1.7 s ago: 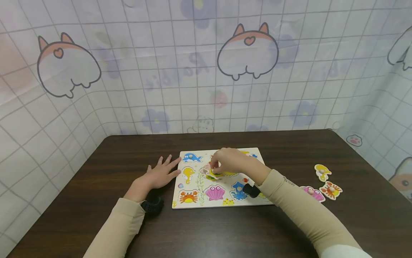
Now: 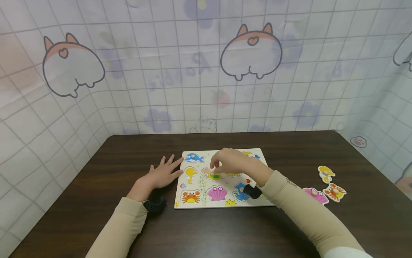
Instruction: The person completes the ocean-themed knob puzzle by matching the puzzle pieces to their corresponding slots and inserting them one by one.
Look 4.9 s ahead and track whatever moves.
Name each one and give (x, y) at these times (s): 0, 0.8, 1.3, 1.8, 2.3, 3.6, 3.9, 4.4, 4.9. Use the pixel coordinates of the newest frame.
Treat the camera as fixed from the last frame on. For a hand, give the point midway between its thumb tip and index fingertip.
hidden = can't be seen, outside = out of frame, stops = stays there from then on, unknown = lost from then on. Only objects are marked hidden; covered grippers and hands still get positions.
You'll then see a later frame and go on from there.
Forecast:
pink shell puzzle piece: (315, 195) (315, 195) (315, 195) (315, 195) (315, 196) (302, 182) (291, 177) (265, 178) (246, 183)
right hand: (211, 171) (232, 165) (262, 163) (287, 176) (303, 187) (296, 180) (285, 175) (261, 177) (244, 182)

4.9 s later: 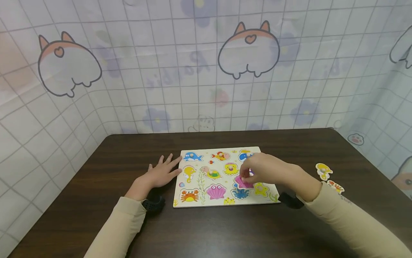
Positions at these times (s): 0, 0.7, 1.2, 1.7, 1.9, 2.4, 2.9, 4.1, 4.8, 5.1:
pink shell puzzle piece: (244, 181) (224, 187) (217, 191) stops
right hand: (242, 180) (223, 185) (216, 188) (213, 189) (212, 189) (216, 184) (239, 172) (305, 161) (319, 168) (318, 169)

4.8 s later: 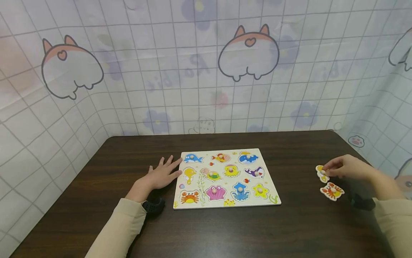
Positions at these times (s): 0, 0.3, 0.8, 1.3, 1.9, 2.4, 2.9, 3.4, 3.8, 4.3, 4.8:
yellow seahorse puzzle piece: (323, 173) (322, 173) (318, 171) (308, 164) (282, 166) (257, 166) (236, 164) (214, 169) (199, 170) (190, 174) (189, 174)
right hand: (319, 170) (318, 171) (313, 170) (302, 163) (276, 165) (255, 166) (234, 164) (214, 168) (199, 169) (191, 171) (189, 172)

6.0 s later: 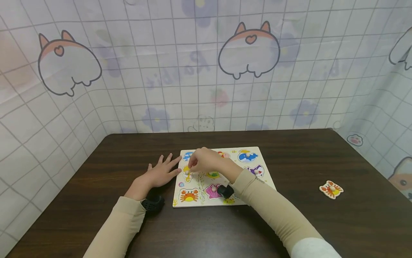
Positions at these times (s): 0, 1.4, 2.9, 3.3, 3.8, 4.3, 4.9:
orange crab puzzle piece: (332, 190) (332, 190) (331, 189) (326, 186) (309, 171) (281, 164) (253, 168)
right hand: (190, 169) (262, 164) (326, 184) (321, 183) (305, 170) (279, 163) (252, 166)

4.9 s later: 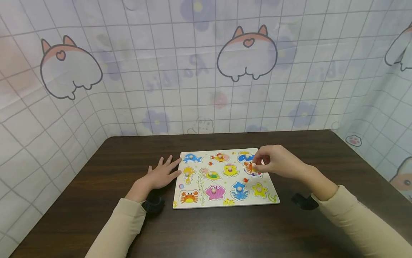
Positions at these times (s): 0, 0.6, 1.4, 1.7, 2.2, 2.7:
orange crab puzzle piece: (252, 168) (228, 172) (197, 188) (189, 193) stops
right hand: (252, 166) (229, 171) (199, 186) (193, 190) (189, 193) (188, 194)

